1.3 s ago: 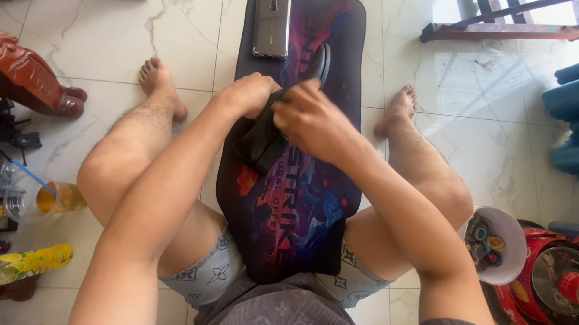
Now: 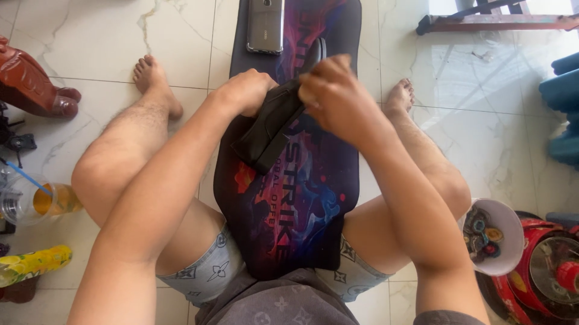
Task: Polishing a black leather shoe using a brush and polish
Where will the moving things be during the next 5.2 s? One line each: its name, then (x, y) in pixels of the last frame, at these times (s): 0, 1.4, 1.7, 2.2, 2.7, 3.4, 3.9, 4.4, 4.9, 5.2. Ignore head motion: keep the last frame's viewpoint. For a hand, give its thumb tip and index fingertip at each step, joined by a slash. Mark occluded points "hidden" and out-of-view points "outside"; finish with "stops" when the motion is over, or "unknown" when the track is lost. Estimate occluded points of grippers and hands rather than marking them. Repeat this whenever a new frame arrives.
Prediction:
black leather shoe: (280, 110) (313, 124) (315, 119) (305, 123) (305, 130) (305, 137) (325, 113) (327, 111) (300, 143) (302, 135)
wooden-handled shoe brush: (306, 93) (335, 66) (332, 69) (317, 90) (320, 93) (295, 114) (272, 152) (267, 150) (295, 126) (303, 114)
left hand: (261, 104)/(270, 103) (287, 118)/(285, 116) (323, 158)/(305, 148) (315, 162)/(310, 156) (322, 165)/(316, 169) (319, 171)/(316, 170) (319, 167)/(316, 170) (320, 168)/(317, 167) stops
right hand: (308, 109)/(301, 96) (339, 67)/(341, 68) (334, 74)/(341, 74) (320, 90)/(322, 84) (320, 93)/(326, 86) (296, 132)/(287, 117) (274, 154)/(279, 149) (270, 165)/(274, 150) (300, 140)/(287, 122) (306, 128)/(294, 110)

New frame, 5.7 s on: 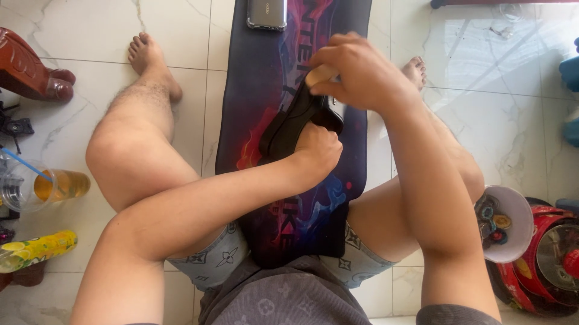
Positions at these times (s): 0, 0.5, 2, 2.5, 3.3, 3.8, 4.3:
black leather shoe: (308, 110) (312, 106) (306, 92) (311, 89) (304, 97) (305, 94) (291, 99)
wooden-handled shoe brush: (320, 77) (341, 46) (335, 56) (357, 44) (332, 97) (338, 87) (337, 71)
left hand: (327, 149)/(320, 152) (325, 149)/(318, 154) (306, 133)/(302, 132) (307, 133)/(302, 130) (281, 83)/(282, 85) (279, 86)/(282, 85) (271, 89)/(293, 86)
right hand: (323, 86)/(320, 63) (335, 49)/(350, 43) (340, 64)/(351, 45) (358, 52)/(367, 47) (347, 109)/(339, 79) (348, 92)/(353, 76) (351, 80)/(342, 47)

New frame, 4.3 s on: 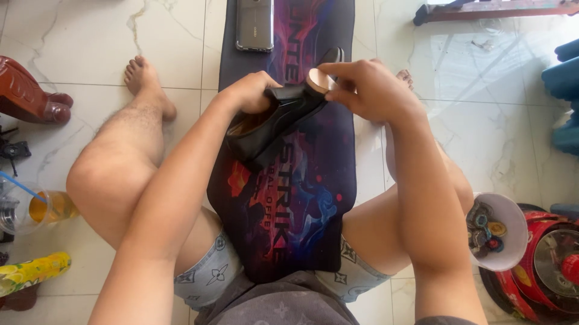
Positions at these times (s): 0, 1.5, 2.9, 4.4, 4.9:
black leather shoe: (280, 110) (265, 99) (271, 87) (264, 100) (259, 107)
wooden-handled shoe brush: (322, 83) (285, 85) (266, 106) (281, 111) (262, 126)
left hand: (260, 102)/(282, 98) (231, 86)/(243, 81) (235, 83)/(252, 77) (287, 86)/(260, 74) (274, 99)/(254, 67)
right hand: (336, 91)/(325, 60) (291, 104)/(299, 85) (279, 117)/(289, 99) (291, 123)/(304, 114) (274, 137)/(282, 125)

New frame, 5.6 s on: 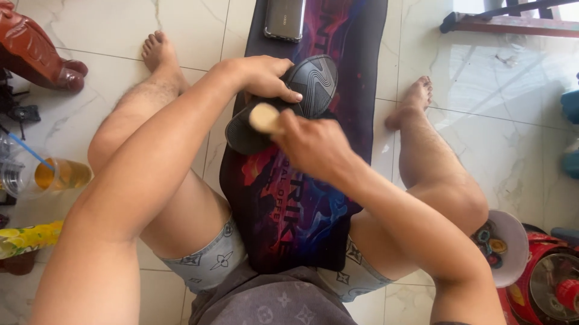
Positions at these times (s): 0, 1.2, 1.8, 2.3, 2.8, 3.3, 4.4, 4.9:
black leather shoe: (284, 103) (273, 110) (278, 112) stops
wooden-handled shoe brush: (267, 119) (289, 97) (308, 85) (327, 71) (341, 72) (307, 94) (315, 114) (336, 91)
left hand: (295, 99)/(288, 69) (290, 71)/(308, 62) (297, 73)/(304, 65) (295, 75)/(297, 71) (293, 74)/(291, 81) (290, 72)/(285, 81) (291, 71)/(292, 76) (292, 73)/(292, 77)
right hand: (274, 136)/(287, 130) (295, 114)/(282, 87) (321, 100)/(308, 64) (333, 85)/(340, 76) (342, 85)/(349, 76) (318, 110)/(323, 90) (327, 125)/(340, 113) (338, 111)/(346, 117)

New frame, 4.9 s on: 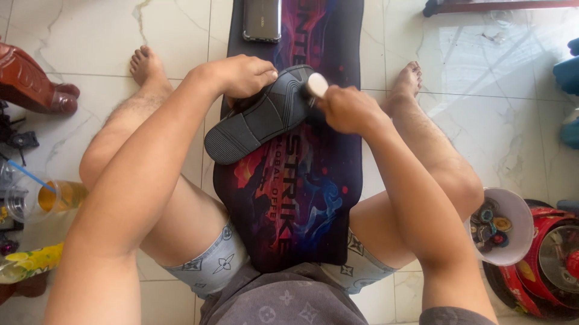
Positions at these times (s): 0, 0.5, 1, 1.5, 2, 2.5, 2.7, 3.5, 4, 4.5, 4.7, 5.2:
black leather shoe: (261, 116) (263, 113) (262, 116) (259, 112) (261, 114) (261, 112) (266, 115) (274, 93) (253, 67) (235, 61) (239, 55) (255, 60)
wooden-handled shoe brush: (318, 87) (311, 67) (322, 69) (317, 83) (309, 96) (308, 103) (316, 88) (338, 46) (316, 63) (304, 51) (304, 43) (300, 83)
left hand: (271, 73)/(273, 77) (274, 72)/(274, 77) (274, 74)/(269, 85) (274, 74)/(275, 75) (275, 75)/(277, 76) (276, 69)/(278, 53) (272, 82)/(289, 52) (283, 127)/(277, 34) (258, 109)/(275, 6) (245, 102)/outside (250, 95)/outside (265, 104)/outside
right hand: (321, 106)/(331, 111) (317, 80)/(326, 95) (317, 83)/(331, 94) (321, 98)/(332, 107) (310, 117)/(325, 119) (319, 122)/(325, 123) (323, 105)/(334, 111) (339, 65)/(349, 63) (318, 80)/(324, 27) (307, 75)/(312, 22) (304, 71)/(308, 18) (317, 95)/(308, 41)

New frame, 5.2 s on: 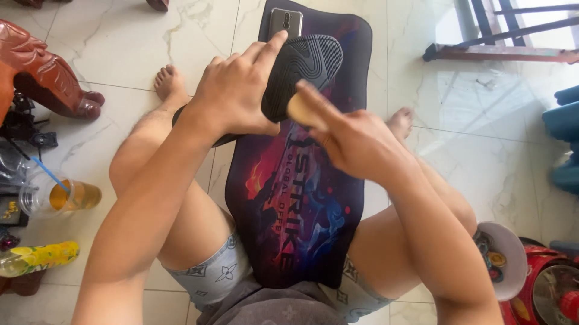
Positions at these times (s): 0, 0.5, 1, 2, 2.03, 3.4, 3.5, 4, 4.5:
black leather shoe: (267, 88) (270, 85) (281, 99) (269, 112) (268, 110) (278, 93) (290, 89) (291, 97) (288, 130)
wooden-handled shoe brush: (306, 110) (326, 46) (291, 55) (311, 39) (315, 35) (346, 5) (351, 4) (324, 50) (313, 100)
left hand: (273, 127)/(279, 27) (277, 122)/(260, 31) (287, 134)/(267, 47) (269, 70)/(290, 39) (266, 65)/(287, 39) (251, 54)/(278, 55) (257, 53)/(278, 44) (275, 64)/(292, 46) (274, 106)/(284, 102)
right hand: (321, 120)/(314, 75) (333, 64)/(330, 23) (314, 66)/(304, 24) (323, 55)/(329, 4) (328, 52)/(332, 3) (339, 29)/(348, 9) (339, 32)/(350, 13) (339, 70)/(344, 63) (332, 101)/(332, 101)

